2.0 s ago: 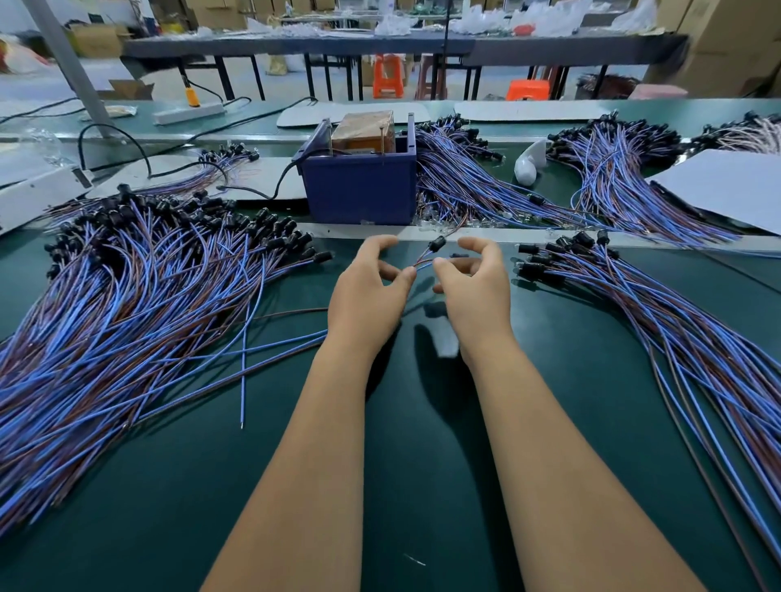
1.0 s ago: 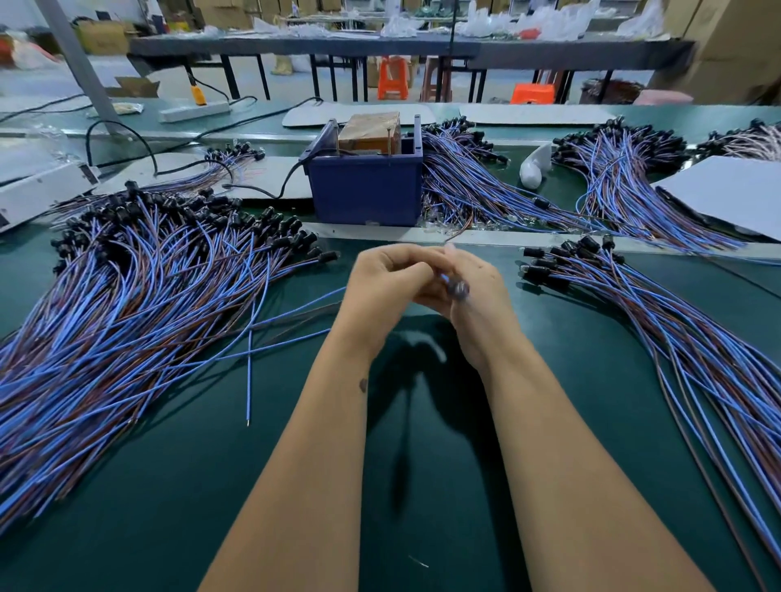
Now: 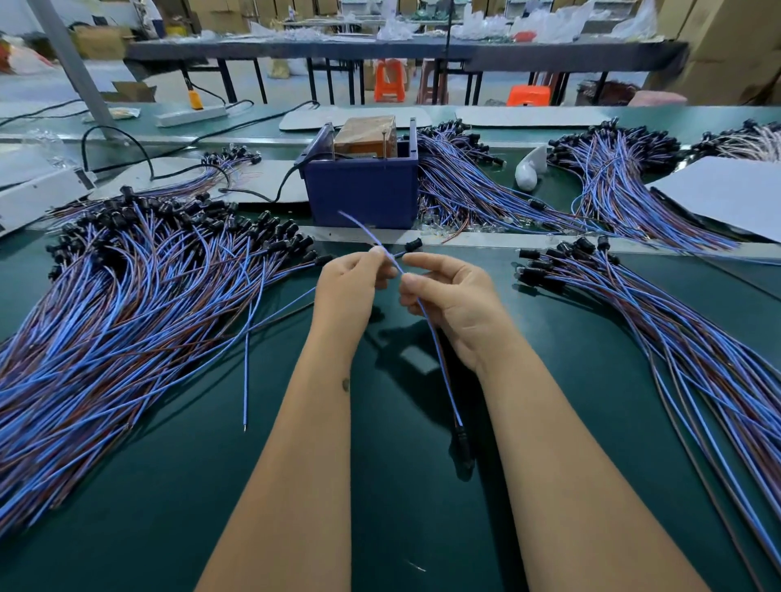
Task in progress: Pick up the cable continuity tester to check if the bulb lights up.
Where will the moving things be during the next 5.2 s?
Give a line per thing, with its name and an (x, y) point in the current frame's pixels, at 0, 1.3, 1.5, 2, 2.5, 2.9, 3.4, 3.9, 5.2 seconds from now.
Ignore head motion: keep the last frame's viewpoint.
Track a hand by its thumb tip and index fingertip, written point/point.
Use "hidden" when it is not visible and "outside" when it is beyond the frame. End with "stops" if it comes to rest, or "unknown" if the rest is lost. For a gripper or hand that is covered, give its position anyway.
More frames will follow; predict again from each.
blue and brown cable with bulb socket: (415, 298) (373, 300) (371, 294) (361, 302) (360, 299) (363, 298) (364, 299) (364, 297) (381, 260)
left hand: (379, 251)/(399, 266) (356, 251)/(375, 252) (354, 245)/(373, 244) (340, 248)/(355, 237) (341, 263)/(346, 235) (346, 262)/(344, 230) (345, 260)/(343, 231) (343, 261)/(343, 231) (359, 231)/(368, 226)
right hand: (400, 280)/(401, 261) (413, 258)/(404, 256) (417, 254)/(410, 250) (426, 259)/(417, 242) (430, 257)/(423, 238) (426, 257)/(415, 239) (427, 258)/(415, 239) (433, 257)/(425, 240) (382, 283)/(396, 300)

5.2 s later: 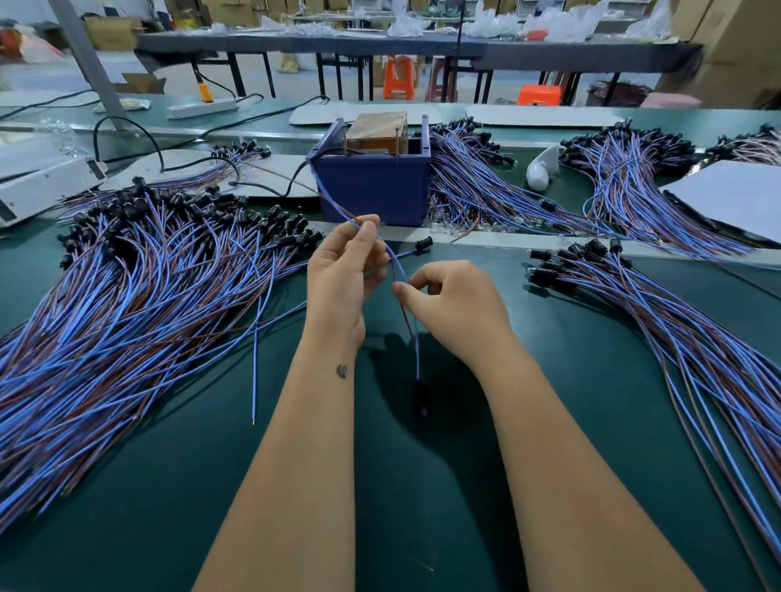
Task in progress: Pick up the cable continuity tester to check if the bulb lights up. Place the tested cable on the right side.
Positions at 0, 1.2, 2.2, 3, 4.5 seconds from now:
blue and brown cable with bulb socket: (393, 256) (521, 343) hidden hidden hidden
blue and brown cable with bulb socket: (264, 326) (264, 326) (288, 318) (409, 267) (400, 308)
left hand: (372, 227)/(381, 222) (517, 357)/(553, 331) (361, 289)/(351, 257) (381, 258)/(400, 233) (408, 260)/(425, 265)
right hand: (393, 280)/(406, 298) (540, 271)/(516, 262) (413, 287)/(399, 282) (421, 279)/(417, 281) (406, 272)/(401, 277)

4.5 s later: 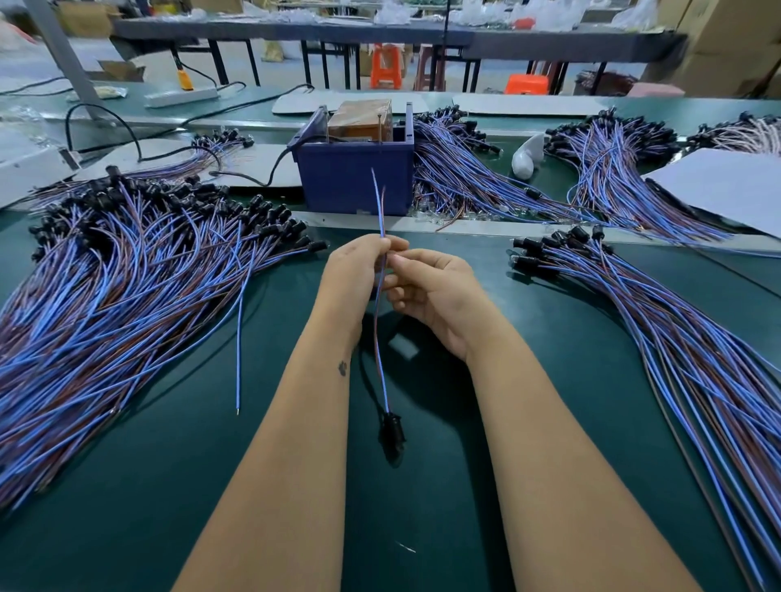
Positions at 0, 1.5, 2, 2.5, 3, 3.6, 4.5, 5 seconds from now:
blue and brown cable with bulb socket: (378, 293) (342, 291) (336, 292) (340, 293) (341, 294) (369, 285) (393, 234) (475, 269)
left hand: (392, 248)/(409, 253) (346, 243)/(351, 217) (332, 240)/(336, 216) (338, 241)/(342, 216) (336, 240)/(340, 215) (375, 233)/(388, 235) (359, 228)/(371, 246) (461, 275)/(468, 277)
right hand: (390, 260)/(384, 265) (418, 247)/(412, 237) (417, 244)/(410, 232) (415, 245)/(407, 234) (412, 247)/(405, 235) (394, 253)/(386, 244) (446, 238)/(428, 216) (512, 240)/(529, 216)

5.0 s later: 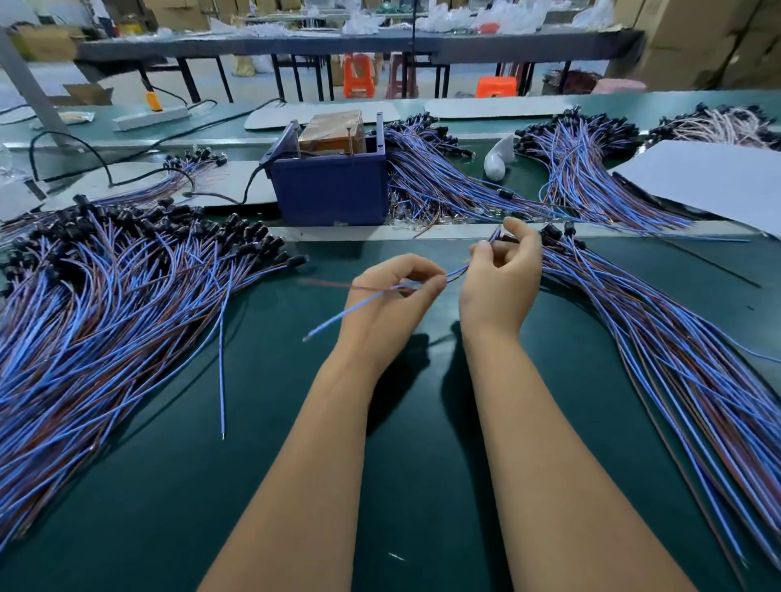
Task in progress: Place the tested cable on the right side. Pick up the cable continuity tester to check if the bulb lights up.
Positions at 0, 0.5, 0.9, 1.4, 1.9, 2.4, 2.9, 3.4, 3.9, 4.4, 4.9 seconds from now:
blue and brown cable with bulb socket: (449, 276) (661, 315) hidden hidden hidden hidden hidden hidden hidden hidden hidden
blue and brown cable with bulb socket: hidden hidden hidden hidden (207, 335) (242, 311) (298, 305) (371, 264) (388, 289) (384, 316) (393, 310)
left hand: (440, 281)/(445, 282) (472, 326)/(502, 312) (360, 278)/(369, 262) (299, 285)/(289, 264) (297, 264)/(291, 258) (336, 265)/(359, 263) (380, 238)/(380, 301) (347, 252)/(367, 250) (357, 246)/(373, 252) (378, 256)/(403, 270) (384, 254)/(406, 236)
right hand: (486, 243)/(501, 218) (586, 270)/(558, 254) (402, 263)/(385, 253) (376, 279)/(356, 278) (380, 279)/(361, 281) (382, 267)/(372, 285) (392, 253)/(369, 264) (389, 284)/(381, 264) (406, 258)/(389, 259) (400, 262)/(376, 266) (380, 267)/(370, 279)

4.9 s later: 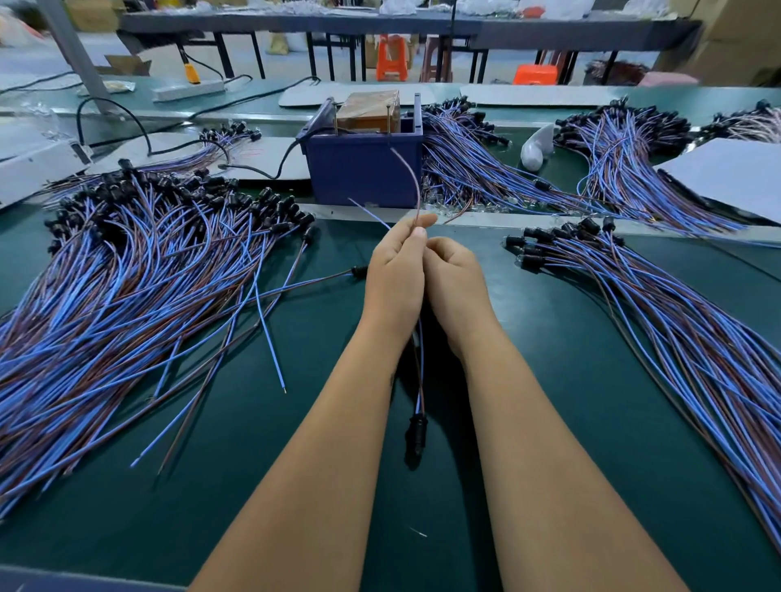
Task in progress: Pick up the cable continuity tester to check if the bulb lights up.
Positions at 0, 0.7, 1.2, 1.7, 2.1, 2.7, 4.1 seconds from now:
blue and brown cable with bulb socket: (420, 293) (426, 282) (420, 251) (414, 256) (417, 257) (419, 254) (426, 253)
left hand: (416, 235)/(440, 219) (376, 225)/(402, 217) (352, 245)/(374, 230) (351, 234)/(365, 226) (357, 224)/(368, 214) (363, 224)/(376, 215) (328, 222)/(339, 209)
right hand: (410, 248)/(399, 260) (424, 261)/(410, 248) (428, 220)/(420, 208) (416, 233)/(405, 211) (416, 232)/(404, 209) (419, 234)/(407, 212) (427, 243)/(410, 222)

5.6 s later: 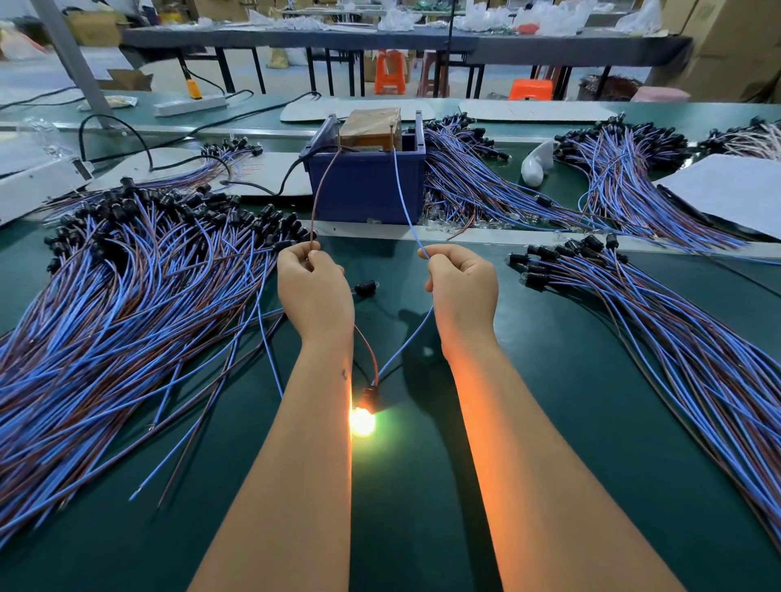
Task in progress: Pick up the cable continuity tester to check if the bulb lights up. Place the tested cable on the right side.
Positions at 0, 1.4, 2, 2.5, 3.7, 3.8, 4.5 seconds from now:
blue and brown cable with bulb socket: (432, 275) (406, 247) (602, 330) (739, 348) hidden hidden hidden
blue and brown cable with bulb socket: (234, 327) (234, 327) (234, 327) (234, 327) (370, 270) (395, 252) (405, 288)
left hand: (310, 259)/(317, 244) (340, 243)/(346, 238) (577, 347)/(594, 337) (500, 310)/(522, 302) (421, 248)/(422, 300) (444, 271)/(431, 321) (392, 251)/(399, 258)
right hand: (435, 266)/(415, 253) (398, 279)/(400, 300) (657, 252)/(616, 229) (602, 266)/(579, 254) (432, 246)/(397, 260) (436, 253)/(422, 253) (399, 280)/(393, 276)

